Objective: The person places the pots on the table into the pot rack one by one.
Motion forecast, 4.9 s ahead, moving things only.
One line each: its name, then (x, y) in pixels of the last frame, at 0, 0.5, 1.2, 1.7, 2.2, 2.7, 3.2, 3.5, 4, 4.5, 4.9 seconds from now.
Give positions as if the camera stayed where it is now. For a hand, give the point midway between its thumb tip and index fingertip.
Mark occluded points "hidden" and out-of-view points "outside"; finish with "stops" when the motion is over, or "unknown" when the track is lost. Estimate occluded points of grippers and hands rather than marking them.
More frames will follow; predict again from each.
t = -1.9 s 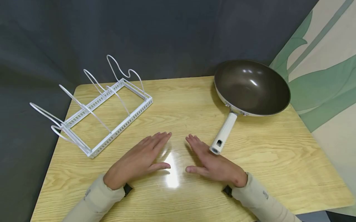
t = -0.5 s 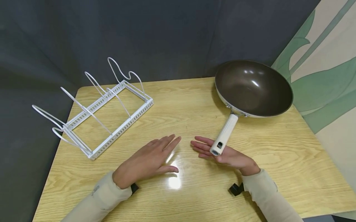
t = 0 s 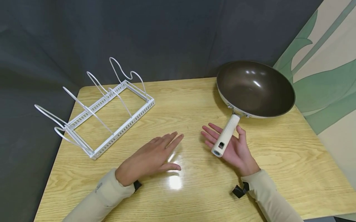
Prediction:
dark wok with white exterior and handle: (255, 90) (255, 90) (255, 90) (255, 90) (255, 90) (256, 90) (259, 91) (260, 92) (260, 93) stops
left hand: (186, 151) (188, 151) (209, 158) (233, 157) (232, 162) (226, 153) (219, 138) (216, 130) (211, 119) (205, 121) (203, 121)
right hand: (225, 124) (231, 118) (237, 115) (238, 112) (237, 113) (233, 110) (226, 105) (223, 105) (222, 102) stops

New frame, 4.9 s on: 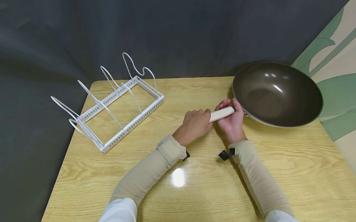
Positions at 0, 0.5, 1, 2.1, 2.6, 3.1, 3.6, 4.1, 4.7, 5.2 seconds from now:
dark wok with white exterior and handle: (278, 95) (278, 95) (277, 93) (285, 84) (292, 78) (297, 71) (301, 57) (295, 45) (280, 32) (251, 18)
left hand: (213, 121) (214, 123) (213, 128) (215, 130) (215, 127) (215, 128) (212, 128) (208, 129) (202, 134) (195, 138)
right hand: (235, 100) (235, 105) (235, 109) (237, 107) (239, 105) (238, 105) (235, 104) (226, 102) (213, 103) (197, 105)

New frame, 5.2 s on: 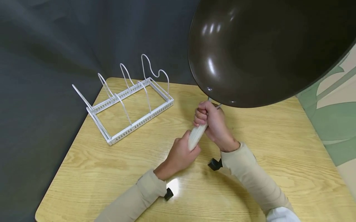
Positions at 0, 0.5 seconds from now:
dark wok with white exterior and handle: (268, 36) (249, 22)
right hand: (207, 111) (198, 107)

